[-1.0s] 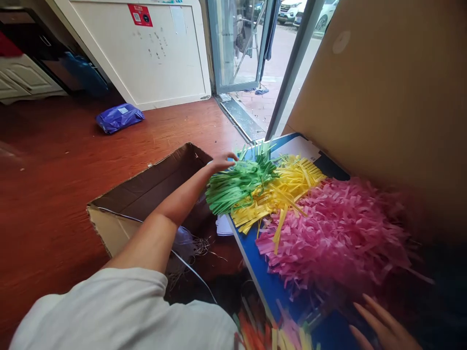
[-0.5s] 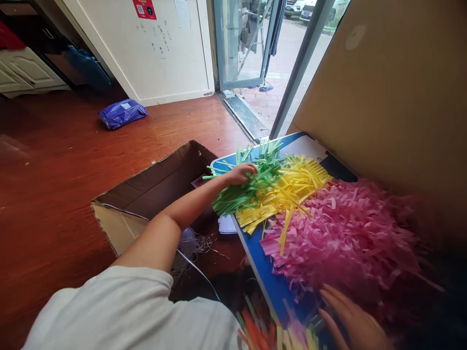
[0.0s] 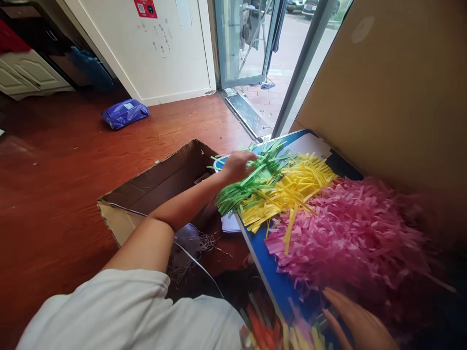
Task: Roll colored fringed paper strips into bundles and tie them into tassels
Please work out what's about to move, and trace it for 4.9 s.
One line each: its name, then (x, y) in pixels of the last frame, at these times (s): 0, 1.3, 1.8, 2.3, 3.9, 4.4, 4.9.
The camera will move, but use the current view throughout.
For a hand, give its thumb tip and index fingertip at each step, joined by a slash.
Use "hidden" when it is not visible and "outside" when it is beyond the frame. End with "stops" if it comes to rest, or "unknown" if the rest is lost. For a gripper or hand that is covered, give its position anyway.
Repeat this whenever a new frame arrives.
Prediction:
green fringed paper strip: (257, 171) (262, 174) (260, 174) (259, 167) outside outside outside
left hand: (250, 166)/(255, 161) (256, 173)/(256, 174) (257, 171)/(256, 172) (272, 133)/(274, 136) outside outside (343, 273)/(369, 278)

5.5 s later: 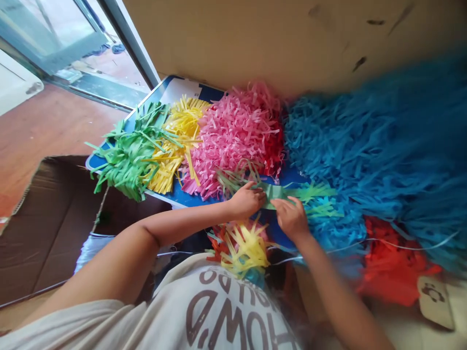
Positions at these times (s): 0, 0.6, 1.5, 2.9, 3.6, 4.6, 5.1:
left hand: (259, 205)/(265, 203) (260, 193)/(255, 194) (260, 190)/(252, 193) (258, 195)/(256, 195) (256, 189)/(251, 191) (259, 192)/(255, 194) (254, 190)/(250, 190)
right hand: (279, 210)/(270, 206) (278, 197)/(277, 200) (279, 198)/(281, 202) (282, 199)/(280, 203) (279, 194)/(285, 202) (276, 196)/(273, 200) (282, 197)/(283, 202)

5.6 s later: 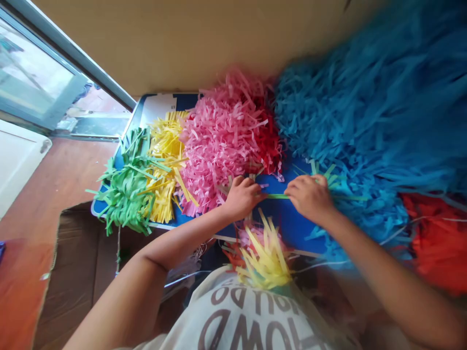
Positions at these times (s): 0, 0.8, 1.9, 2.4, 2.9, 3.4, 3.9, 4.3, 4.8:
green fringed paper strip: (277, 196) (275, 196) (273, 196) (274, 188) (269, 218) (259, 202) (243, 197) (267, 202) (272, 211)
left hand: (262, 196)/(263, 195) (263, 197)/(264, 197) (268, 201)/(269, 199) (267, 192)/(271, 189) (273, 202)/(276, 198) (257, 196)/(259, 194) (246, 179)/(243, 184) (264, 205)/(265, 203) (269, 215)/(271, 214)
right hand: (289, 193)/(289, 194) (287, 196)/(285, 199) (284, 197)/(281, 198) (276, 189)/(271, 194) (277, 204)/(282, 196) (289, 176)/(283, 175) (306, 159)/(302, 159) (279, 204)/(278, 199) (281, 214)/(283, 207)

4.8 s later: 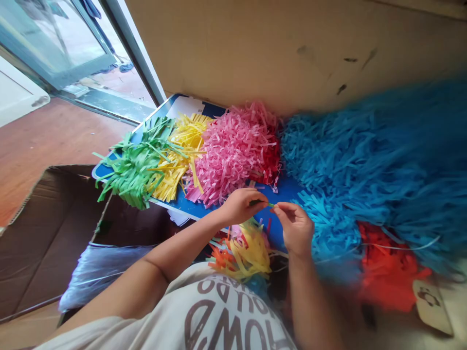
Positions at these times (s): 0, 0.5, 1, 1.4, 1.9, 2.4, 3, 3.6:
green fringed paper strip: (269, 205) (272, 211) (272, 211) (281, 212) (281, 213) (282, 213) stops
left hand: (269, 204)/(268, 206) (270, 211)/(270, 213) (272, 213)/(271, 209) (280, 214)/(280, 213) (281, 215)/(281, 213) (282, 215)/(281, 214) (287, 213)/(280, 213) (287, 214)/(287, 214)
right hand: (276, 208)/(277, 206) (275, 214)/(278, 211) (278, 213)/(277, 212) (286, 216)/(283, 214) (286, 216)/(283, 214) (287, 216)/(284, 214) (285, 216)/(283, 211) (290, 214)/(285, 213)

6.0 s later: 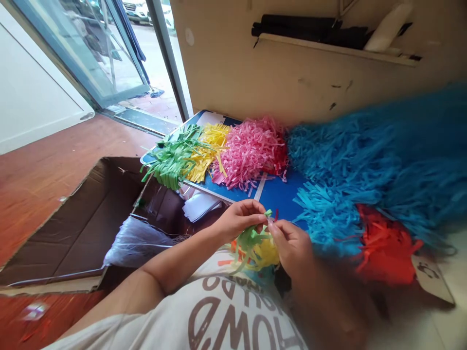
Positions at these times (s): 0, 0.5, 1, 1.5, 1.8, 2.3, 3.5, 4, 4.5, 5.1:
green fringed paper strip: (254, 231) (251, 254) (249, 252) (248, 252) (248, 255) (249, 254) (258, 221) (265, 219) (259, 171) (261, 146)
multicolored paper tassel bunch: (254, 255) (254, 255) (254, 255) (254, 255) (254, 255) (254, 255) (261, 243) (266, 238) (280, 209) (280, 179)
white string: (271, 223) (269, 247) (268, 241) (268, 240) (267, 241) (265, 238) (258, 142) (225, 210) (282, 192) (295, 147)
left hand: (270, 218)/(264, 214) (267, 246)/(260, 236) (266, 242)/(260, 234) stops
right hand: (271, 223)/(269, 237) (270, 252)/(264, 260) (267, 247)/(264, 257) (267, 244)/(268, 260) (267, 246)/(265, 259) (267, 242)/(264, 247) (288, 220)/(285, 217) (297, 235)/(291, 230) (324, 173)/(313, 171) (310, 135)/(302, 137)

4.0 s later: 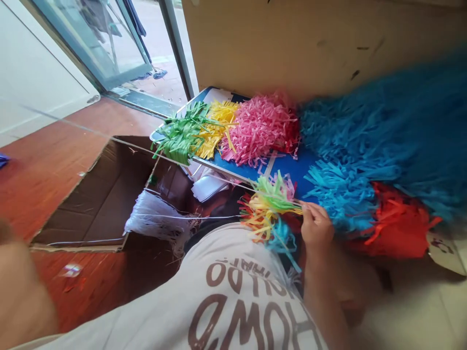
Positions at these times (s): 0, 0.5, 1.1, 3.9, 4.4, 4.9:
green fringed paper strip: (274, 193) (271, 137) (275, 110) (282, 215) (274, 211) (316, 210)
multicolored paper tassel bunch: (271, 218) (283, 187) (283, 157) (260, 208) (262, 199) (283, 210)
white string: (233, 184) (297, 157) (312, 110) (231, 173) (261, 203) (287, 209)
right hand: (307, 206)/(300, 203) (344, 131)/(331, 132) (332, 88)/(322, 93) (294, 179)/(294, 186) (299, 176)/(310, 185) (315, 173)/(318, 178)

